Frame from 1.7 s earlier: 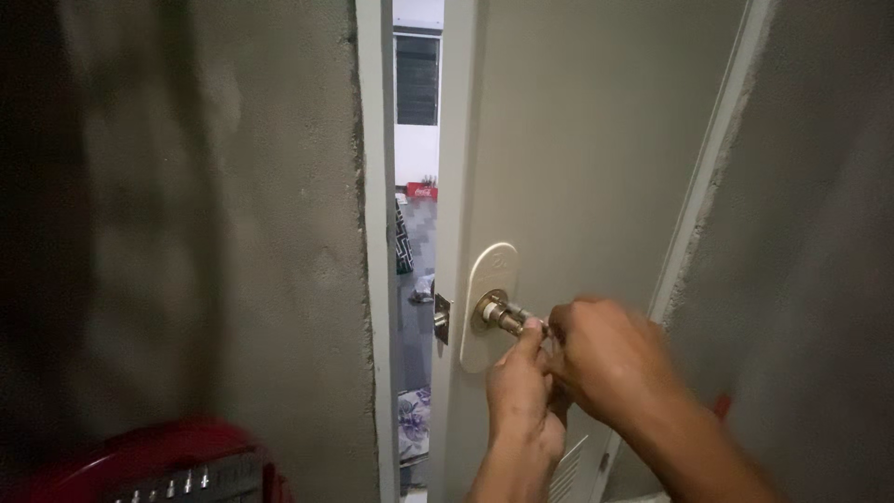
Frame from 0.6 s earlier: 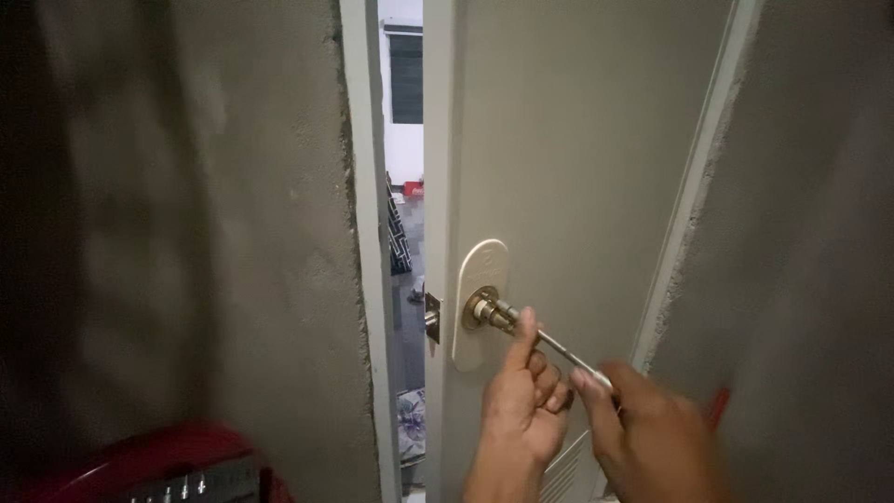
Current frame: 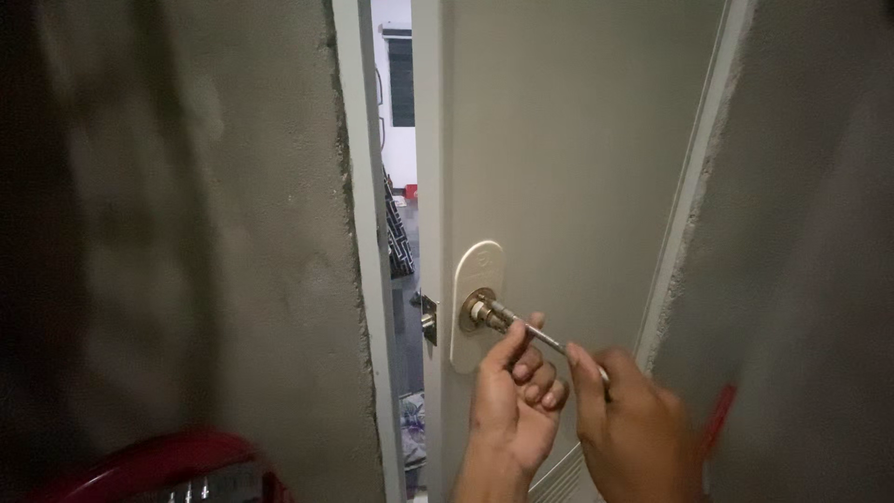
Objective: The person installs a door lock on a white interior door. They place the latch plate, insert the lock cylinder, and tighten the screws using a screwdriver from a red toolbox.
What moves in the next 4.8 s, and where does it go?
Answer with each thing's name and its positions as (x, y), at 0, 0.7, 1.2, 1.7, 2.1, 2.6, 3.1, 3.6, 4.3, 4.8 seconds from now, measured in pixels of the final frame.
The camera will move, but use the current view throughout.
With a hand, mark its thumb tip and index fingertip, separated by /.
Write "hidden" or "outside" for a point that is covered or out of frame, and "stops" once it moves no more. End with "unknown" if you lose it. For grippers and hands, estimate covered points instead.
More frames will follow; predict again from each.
left hand: (512, 323)/(535, 325) (519, 319)/(534, 334) (517, 320)/(542, 318) (488, 374)/(501, 361) (463, 364)/(471, 364) (499, 353)/(507, 344) (513, 350)/(520, 334) (520, 327)/(541, 322) (525, 323)/(538, 335) (483, 310)/(493, 321)
right hand: (576, 357)/(590, 376) (565, 361)/(578, 357) (562, 362)/(577, 350) (573, 354)/(598, 378) (574, 346)/(588, 351) (564, 337)/(583, 357) (569, 340)/(585, 371) (564, 341)/(576, 352) (569, 345)/(584, 378) (550, 365)/(558, 360)

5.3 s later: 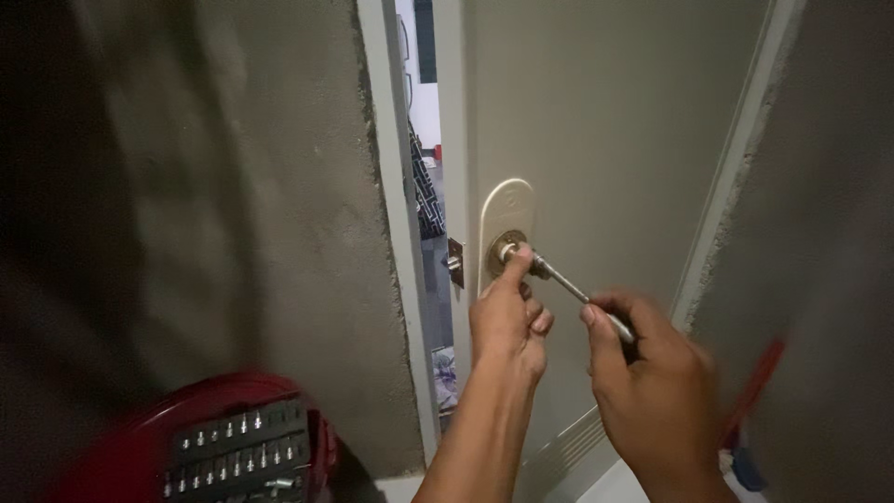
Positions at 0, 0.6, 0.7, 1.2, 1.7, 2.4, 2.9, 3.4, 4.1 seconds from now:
silver screwdriver: (574, 291) (574, 332) (571, 342) (579, 388) (587, 392) (586, 404) (579, 383) (574, 345) (571, 331)
small metal screw: hidden hidden hidden (515, 318) (521, 328) (529, 337) (522, 310) (512, 285) (512, 285)
left hand: (523, 255)/(528, 268) (504, 296)/(524, 277) (498, 308)/(515, 285) (501, 317)/(511, 307) (508, 332)/(521, 320) (518, 342)/(515, 322) (517, 319)/(526, 312) (511, 296)/(519, 294) (506, 288)/(513, 288)
right hand: (591, 313)/(592, 307) (611, 388)/(607, 376) (610, 402)/(605, 387) (628, 444)/(625, 432) (643, 446)/(637, 438) (643, 455)/(644, 448) (625, 443)/(625, 430) (607, 385)/(611, 378) (599, 360)/(603, 350)

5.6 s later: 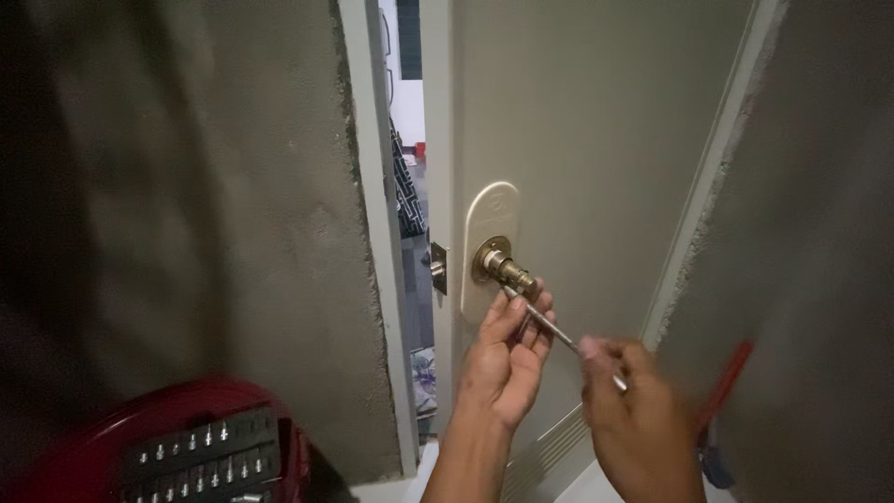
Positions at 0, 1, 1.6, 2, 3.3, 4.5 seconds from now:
left hand: (518, 304)/(522, 287) (534, 315)/(545, 313) (538, 312)/(548, 316) (544, 312)/(555, 318) (543, 318)/(557, 321) (542, 308)/(555, 324)
right hand: (588, 351)/(592, 364) (602, 353)/(602, 375) (592, 357)/(600, 354) (582, 361)/(604, 347) (592, 357)/(595, 373) (581, 358)/(592, 363)

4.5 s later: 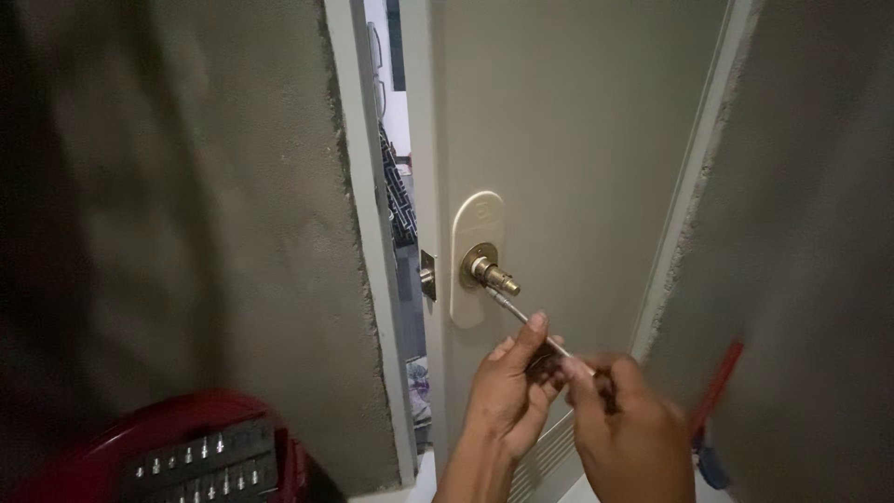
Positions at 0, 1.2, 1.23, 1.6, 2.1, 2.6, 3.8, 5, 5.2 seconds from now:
silver screwdriver: (546, 338) (546, 335) (545, 335) (544, 335) (543, 336) (540, 337) (542, 342) (552, 309) (552, 309)
left hand: (533, 316)/(546, 332) (529, 328)/(546, 320) (530, 326)/(547, 322) (522, 323)/(538, 326) (516, 320)/(531, 321) (512, 313)/(526, 320) (499, 318)/(510, 309) (506, 286)/(517, 286) (503, 288)/(514, 288)
right hand: (572, 366)/(583, 370) (577, 357)/(581, 390) (576, 360)/(581, 389) (574, 362)/(583, 376) (569, 366)/(579, 386) (570, 368)/(578, 371) (578, 362)/(581, 399) (572, 332)/(592, 341) (573, 331)/(593, 337)

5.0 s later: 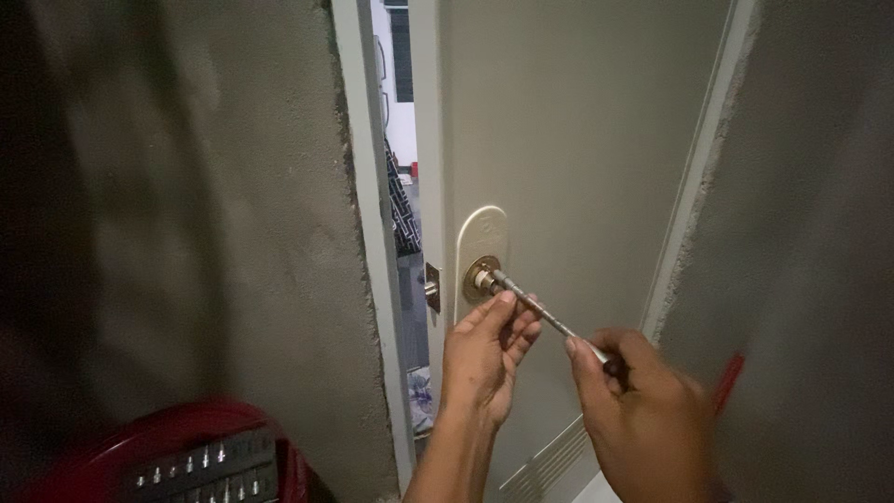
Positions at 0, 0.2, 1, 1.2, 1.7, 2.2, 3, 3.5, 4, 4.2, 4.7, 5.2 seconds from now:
left hand: (506, 296)/(516, 296) (503, 298)/(514, 298) (540, 298)/(553, 305) (537, 310)/(551, 300) (539, 313)/(554, 300) (534, 310)/(550, 300) (538, 299)/(549, 307) (532, 305)/(539, 311) (524, 307)/(533, 316) (520, 319)/(541, 314) (526, 321)/(544, 317) (532, 316)/(543, 329)
right hand: (570, 341)/(589, 349) (570, 340)/(590, 345) (591, 345)/(601, 336) (605, 342)/(606, 369) (605, 340)/(601, 360) (593, 337)/(596, 363) (582, 351)/(590, 343) (576, 359)/(590, 352) (570, 357)/(580, 352) (588, 361)/(584, 373) (581, 362)/(583, 373) (566, 366)/(587, 356)

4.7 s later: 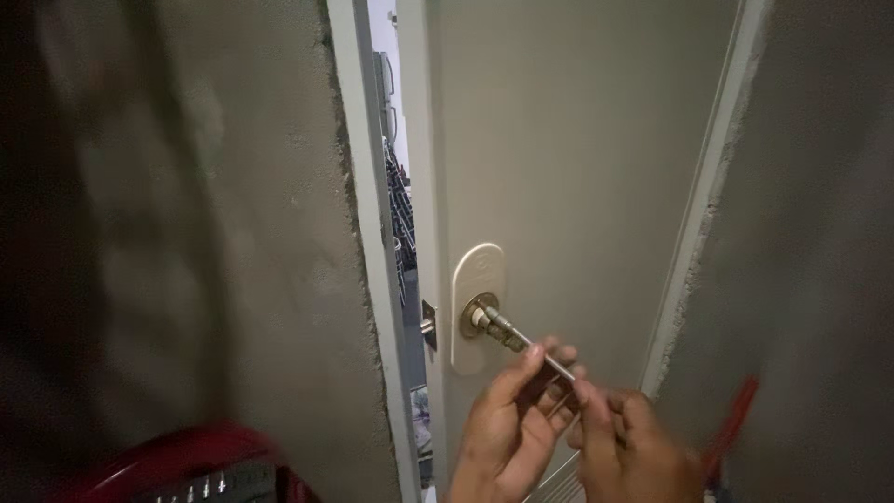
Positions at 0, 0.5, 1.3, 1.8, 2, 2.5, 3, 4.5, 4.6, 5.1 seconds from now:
silver screwdriver: (539, 352) (542, 355) (542, 354) (549, 361) (544, 359) (543, 354) (549, 363) (549, 362) (551, 363) (545, 400)
left hand: (529, 351)/(548, 346) (536, 345)/(548, 358) (533, 362)/(555, 356) (538, 349)/(554, 361) (537, 360)/(559, 351) (534, 358)/(556, 357) (542, 349)/(555, 359) (529, 343)/(500, 330) (529, 343)/(496, 332) (524, 389)/(497, 372)
right hand: (587, 394)/(590, 405) (571, 399)/(594, 388) (594, 391)/(595, 412) (583, 397)/(600, 392) (593, 402)/(594, 419) (596, 392)/(599, 411) (590, 404)/(600, 403) (597, 402)/(595, 416) (600, 406)/(598, 417) (601, 444)/(609, 432)

